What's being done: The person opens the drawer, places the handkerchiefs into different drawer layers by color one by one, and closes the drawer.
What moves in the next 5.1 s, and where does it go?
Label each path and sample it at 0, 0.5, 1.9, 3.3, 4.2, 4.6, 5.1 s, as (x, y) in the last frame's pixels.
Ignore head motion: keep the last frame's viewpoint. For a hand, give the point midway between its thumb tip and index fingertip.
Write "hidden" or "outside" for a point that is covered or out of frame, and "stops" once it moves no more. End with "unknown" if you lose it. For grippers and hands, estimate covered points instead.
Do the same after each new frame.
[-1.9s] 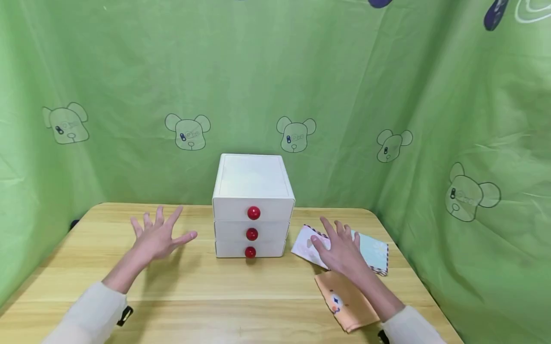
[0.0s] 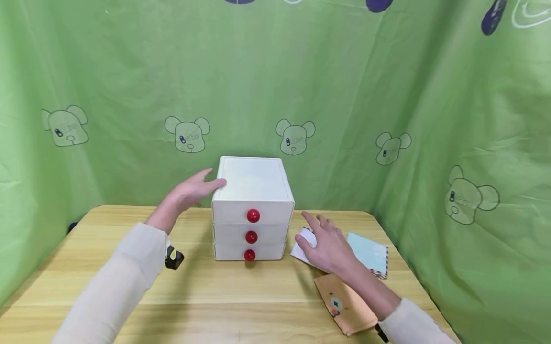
right hand: (313, 223) (308, 226) (278, 224) (266, 211) stops

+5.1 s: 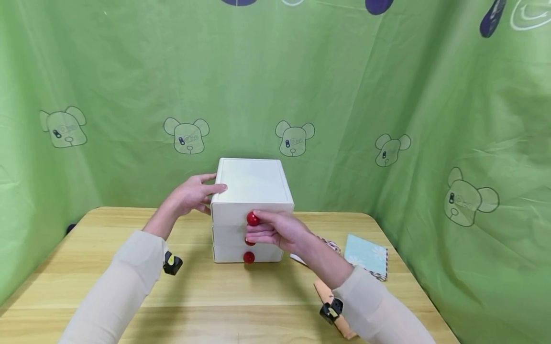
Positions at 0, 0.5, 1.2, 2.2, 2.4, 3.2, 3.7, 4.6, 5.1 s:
white top drawer with red knob: (252, 215) (253, 220) (254, 229) (254, 242) (254, 246) (254, 255) stops
right hand: (265, 215) (264, 222) (265, 235) (265, 254) (265, 259) (265, 274) (265, 275) (278, 283) (308, 245)

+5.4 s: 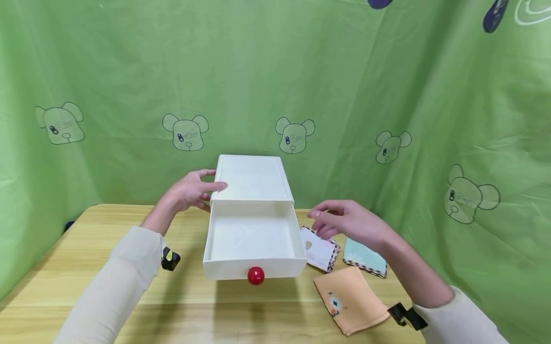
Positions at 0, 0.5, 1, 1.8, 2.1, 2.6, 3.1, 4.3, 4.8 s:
right hand: (324, 215) (349, 217) (357, 243) (362, 264) (363, 268) (366, 273) stops

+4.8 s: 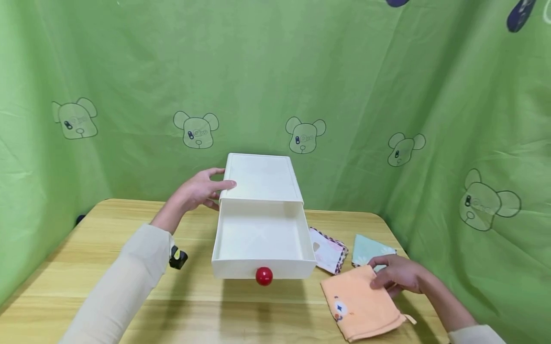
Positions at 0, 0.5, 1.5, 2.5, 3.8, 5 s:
orange bear handkerchief: (361, 303) (355, 293) (354, 253) (346, 216) (293, 210) (272, 226)
right hand: (380, 278) (372, 265) (375, 227) (369, 194) (317, 184) (297, 204)

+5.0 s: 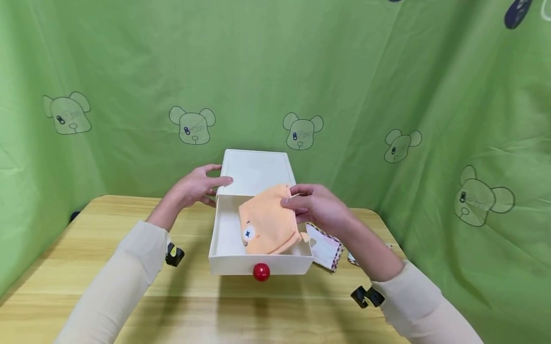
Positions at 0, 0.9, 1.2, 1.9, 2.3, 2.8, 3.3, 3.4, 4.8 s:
orange bear handkerchief: (269, 223) (259, 227) (259, 228) (261, 229) stops
right hand: (295, 201) (287, 210) (287, 212) (291, 211) (292, 212) (291, 208) (292, 207) (293, 205) (288, 223)

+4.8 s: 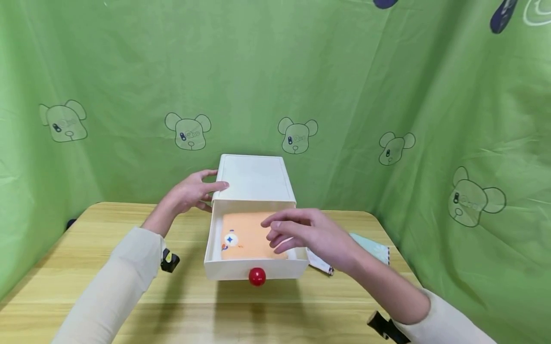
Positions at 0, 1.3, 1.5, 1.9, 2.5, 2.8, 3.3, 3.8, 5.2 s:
white top drawer with red knob: (256, 258) (256, 258) (256, 258) (256, 258) (257, 256) (257, 252) (256, 243) (255, 234) (254, 213)
right hand: (281, 226) (274, 282) (271, 282) (267, 278) (266, 277) (267, 271) (265, 258) (263, 244) (265, 215)

